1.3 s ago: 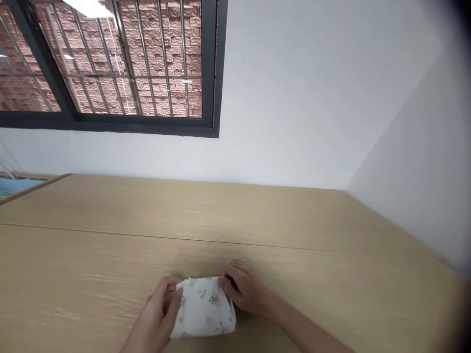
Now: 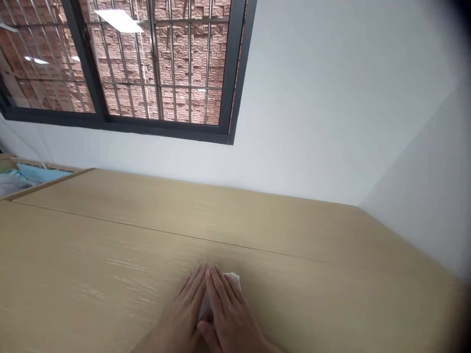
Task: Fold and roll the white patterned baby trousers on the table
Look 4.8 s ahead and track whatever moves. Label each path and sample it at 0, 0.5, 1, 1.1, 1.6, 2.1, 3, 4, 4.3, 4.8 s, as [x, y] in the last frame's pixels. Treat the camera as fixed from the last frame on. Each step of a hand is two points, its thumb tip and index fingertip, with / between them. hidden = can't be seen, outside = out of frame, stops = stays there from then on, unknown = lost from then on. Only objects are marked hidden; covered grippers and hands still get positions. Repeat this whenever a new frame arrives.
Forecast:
white patterned baby trousers: [209, 304] [211, 298] [216, 300] [215, 297] [216, 284] [226, 302] [225, 287] stops
left hand: [202, 312]/[210, 276] [204, 309]/[203, 272] [209, 308]/[214, 282] [211, 311]/[214, 279] [198, 292]/[206, 283] [214, 327]/[219, 312] unknown
right hand: [202, 323]/[207, 276] [208, 325]/[220, 272] [221, 322]/[218, 285] [223, 320]/[217, 284] [237, 285]/[227, 267] [230, 272]/[233, 261] [207, 340]/[195, 311] [215, 314]/[200, 286] stops

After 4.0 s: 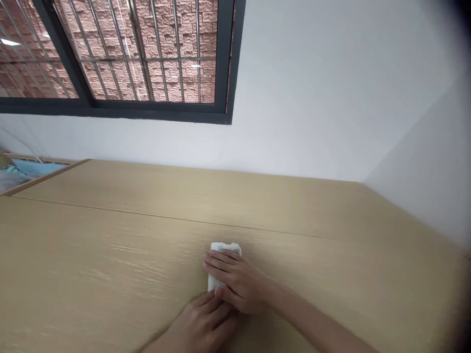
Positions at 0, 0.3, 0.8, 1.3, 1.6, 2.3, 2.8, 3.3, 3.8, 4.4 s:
left hand: [234, 331]/[243, 316] [233, 328]/[240, 316] [233, 330]/[244, 314] [230, 330]/[239, 313] [233, 333]/[241, 313] [231, 325]/[238, 310] [228, 326]/[237, 311] [229, 324]/[237, 309] [212, 304]/[225, 291] [211, 294]/[211, 298]
right hand: [219, 291]/[203, 267] [219, 290]/[204, 267] [219, 293]/[204, 269] [219, 293]/[204, 270] [219, 293]/[204, 270] [218, 290]/[203, 270] [218, 289]/[203, 271] [220, 287]/[205, 269] [234, 252]/[229, 243] [233, 250]/[228, 249]

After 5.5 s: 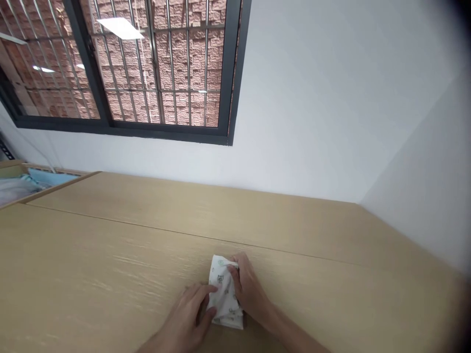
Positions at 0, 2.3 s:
white patterned baby trousers: [225, 292] [236, 319]
left hand: [210, 309]/[217, 292] [178, 242]/[176, 239]
right hand: [233, 265]/[230, 268] [262, 256]/[261, 249]

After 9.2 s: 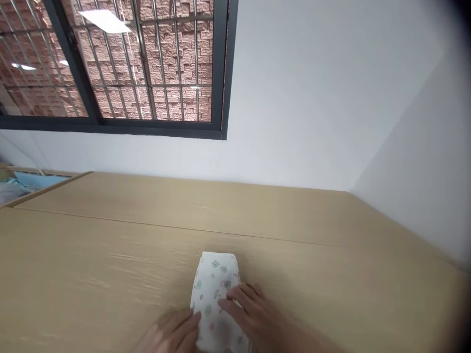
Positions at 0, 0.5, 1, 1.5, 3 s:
white patterned baby trousers: [218, 301] [222, 274] [219, 271] [219, 274] [224, 261]
right hand: [229, 341]/[218, 308] [234, 260]/[231, 262] [217, 279]/[215, 252] [238, 288]/[240, 254] [211, 309]/[193, 285]

